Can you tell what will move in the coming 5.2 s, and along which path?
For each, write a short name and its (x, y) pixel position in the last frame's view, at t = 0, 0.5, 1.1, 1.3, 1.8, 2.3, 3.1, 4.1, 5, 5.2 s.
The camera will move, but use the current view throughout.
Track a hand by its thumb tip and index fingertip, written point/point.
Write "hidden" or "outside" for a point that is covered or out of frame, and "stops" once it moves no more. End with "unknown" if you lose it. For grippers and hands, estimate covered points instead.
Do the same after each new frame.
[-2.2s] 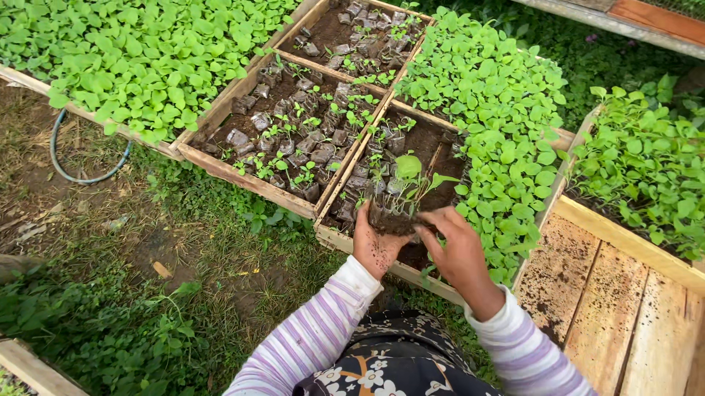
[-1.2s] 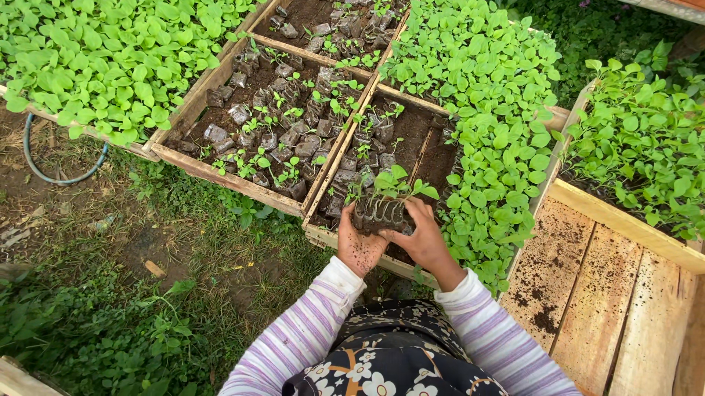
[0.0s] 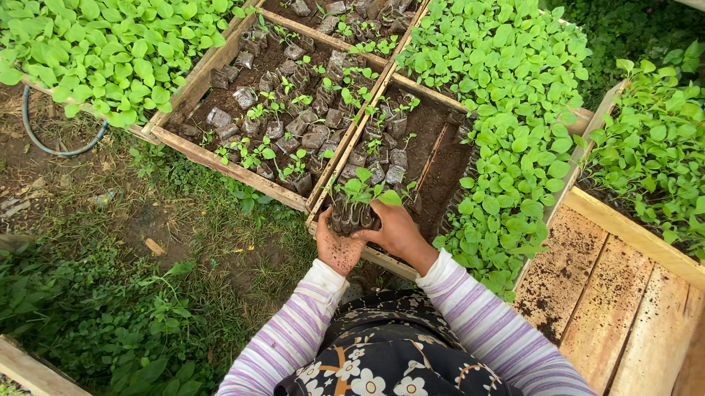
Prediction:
bunch of leafy seedlings in soil plugs: (355, 209) (303, 232) (301, 236) (321, 217) (389, 194) (455, 212) (473, 225) (407, 223) (360, 226) (341, 229)
left hand: (325, 221)/(340, 210) (285, 237)/(300, 230) (285, 240)/(304, 227) (303, 223)/(322, 212) (375, 199)/(391, 185) (426, 195)/(451, 192) (441, 220)/(459, 217) (385, 234)/(399, 223) (337, 226)/(366, 216) (323, 233)/(345, 214)
right hand: (354, 235)/(371, 204) (443, 157)/(441, 150) (448, 155)/(451, 154) (430, 172)/(422, 163) (417, 229)/(409, 220) (471, 245)/(497, 220) (463, 256)/(481, 228) (402, 248)/(423, 210) (408, 200)/(417, 182) (436, 157)/(452, 139)

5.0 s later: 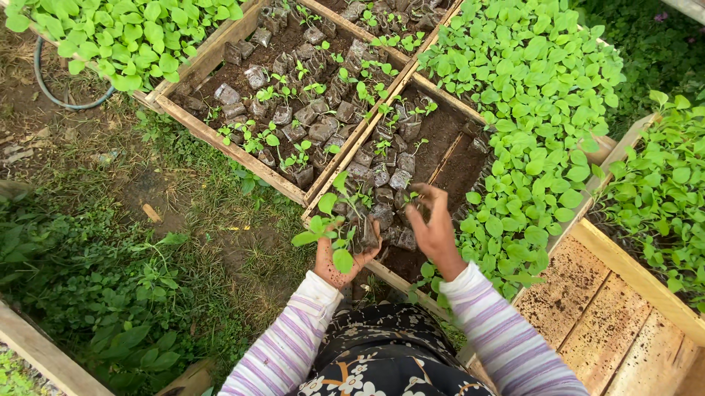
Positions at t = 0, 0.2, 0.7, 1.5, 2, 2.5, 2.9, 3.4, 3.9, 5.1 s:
bunch of leafy seedlings in soil plugs: (355, 228) (334, 228) (307, 245) (359, 230) (374, 238) (426, 242) (489, 268) (618, 308) outside outside
left hand: (331, 225)/(362, 219) (315, 230)/(340, 214) (289, 243)/(315, 227) (336, 229)/(368, 219) (352, 223)/(381, 229) (402, 223)/(428, 239) (474, 257)/(495, 267) (588, 293)/(598, 301) (683, 345)/(689, 347) (627, 353)/(620, 334)
right hand: (407, 211)/(419, 192) (444, 167)/(463, 151) (462, 152)/(476, 150) (401, 291)/(388, 264) (403, 303)/(397, 287) (430, 291)/(458, 260) (486, 303)/(517, 287) (636, 350)/(658, 336) outside (699, 330)/outside

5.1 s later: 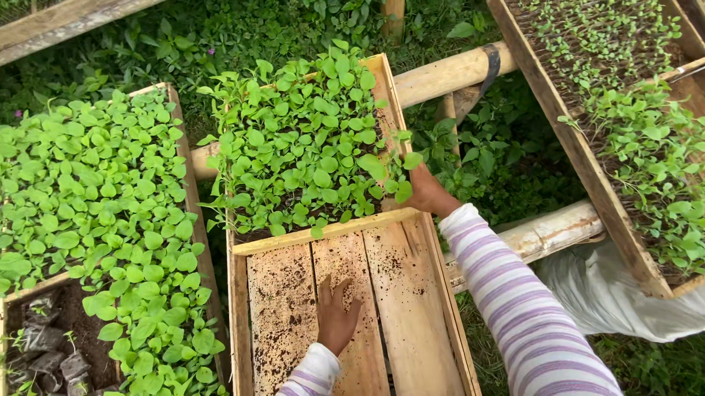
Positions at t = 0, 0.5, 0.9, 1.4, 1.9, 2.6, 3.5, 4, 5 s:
left hand: (358, 302)/(351, 285) (359, 319)/(334, 292) (363, 325)/(335, 294) (336, 340)/(332, 339) outside outside outside outside outside
right hand: (395, 213)/(409, 187) (392, 191)/(394, 172) (393, 195)/(399, 184) (414, 207)/(410, 194) (140, 326)/(130, 316) (102, 296)/(106, 290) (119, 275)/(117, 280) outside (134, 276)/(134, 273)

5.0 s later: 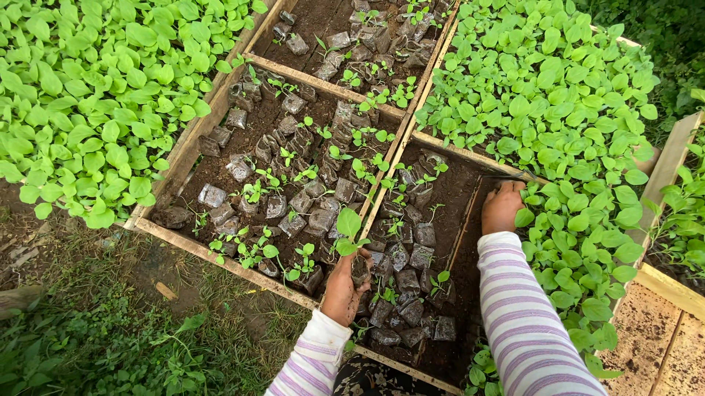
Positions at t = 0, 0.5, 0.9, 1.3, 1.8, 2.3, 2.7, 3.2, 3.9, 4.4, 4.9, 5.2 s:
bunch of broad-leaved seedlings in soil plugs: (356, 253) (374, 240) (446, 260) (464, 276) (423, 330) (415, 323) (410, 318) (390, 303) (336, 301) (349, 309) (340, 301) (332, 300)
left hand: (350, 254)/(366, 261) (375, 241)/(388, 246) (434, 259)/(456, 260) (439, 262)/(454, 269) (406, 339)/(424, 345) (399, 320)/(420, 307) (392, 308)/(400, 292) (379, 299)/(399, 296) (323, 302)/(343, 296) (338, 309)/(355, 301) (329, 305)/(347, 299) (322, 304)/(340, 299)
right hand: (495, 195)/(500, 193) (448, 260)/(448, 253) (459, 300)/(453, 295) (464, 314)/(486, 295) (431, 360)/(435, 327) (421, 365)/(427, 321) (418, 374)/(421, 330) (448, 347)/(439, 312) (468, 335)/(466, 316) (489, 350)/(469, 323) (485, 331)/(466, 303) (466, 308)/(459, 300)

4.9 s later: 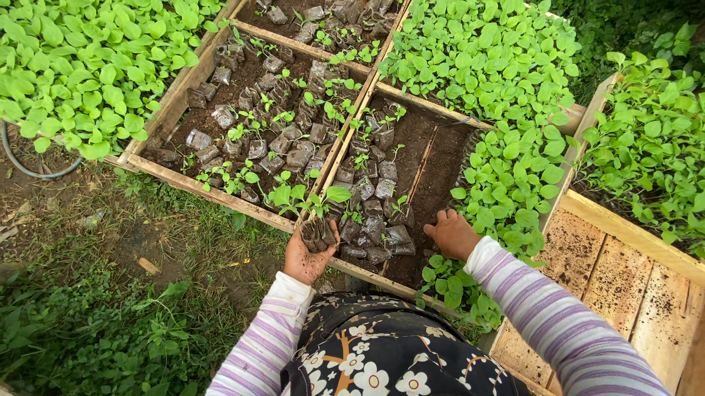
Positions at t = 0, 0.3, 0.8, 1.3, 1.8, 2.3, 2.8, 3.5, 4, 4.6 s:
bunch of broad-leaved seedlings in soil plugs: (315, 224) (308, 223) (299, 226) (322, 212) (327, 210) (332, 208) (326, 212) (365, 194) (382, 198) (328, 209)
small seedling in a soil plug: hidden hidden hidden (428, 194) (438, 175) hidden hidden (430, 196) stops
left hand: (306, 227)/(321, 223) (299, 226)/(315, 221) (290, 229)/(303, 224) (313, 214)/(327, 211) (322, 210)/(336, 207) (327, 211)/(340, 203) (321, 212)/(338, 208) (358, 190)/(375, 193) (357, 193)/(377, 198) (315, 206)/(337, 208)
right hand: (443, 252)/(427, 231) (423, 223)/(418, 219) (413, 213)/(410, 203) (427, 221)/(427, 211) (417, 184)/(421, 180) (408, 201)/(421, 190) (412, 186)/(416, 190) (390, 225)/(381, 215) (395, 219)/(400, 197) (382, 225)/(382, 221)

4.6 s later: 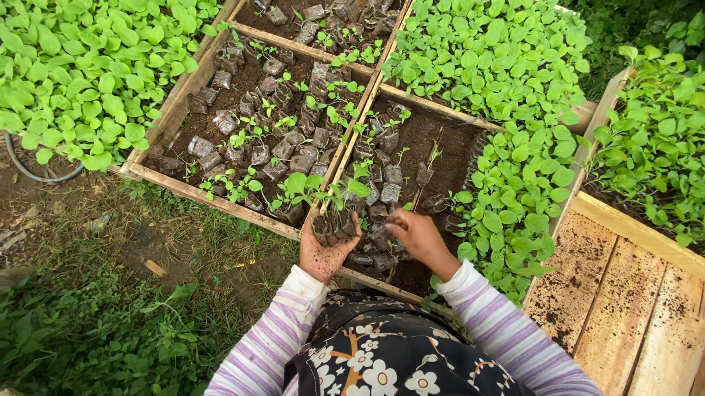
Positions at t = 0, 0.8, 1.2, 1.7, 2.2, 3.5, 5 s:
bunch of broad-leaved seedlings in soil plugs: (333, 217) (341, 197) (411, 192) (495, 217) (618, 261) (639, 299) (650, 327)
left hand: (320, 214)/(342, 215) (322, 196)/(353, 192) (385, 187)/(408, 196) (478, 205)/(491, 213) (595, 255)/(607, 260) (604, 283)/(628, 288) (568, 280)/(534, 253)
right hand: (388, 232)/(387, 228) (412, 181)/(428, 169) (438, 207)/(447, 192) (524, 242)/(535, 223) (606, 286)/(661, 262) (631, 333)/(645, 296) (635, 353)/(648, 323)

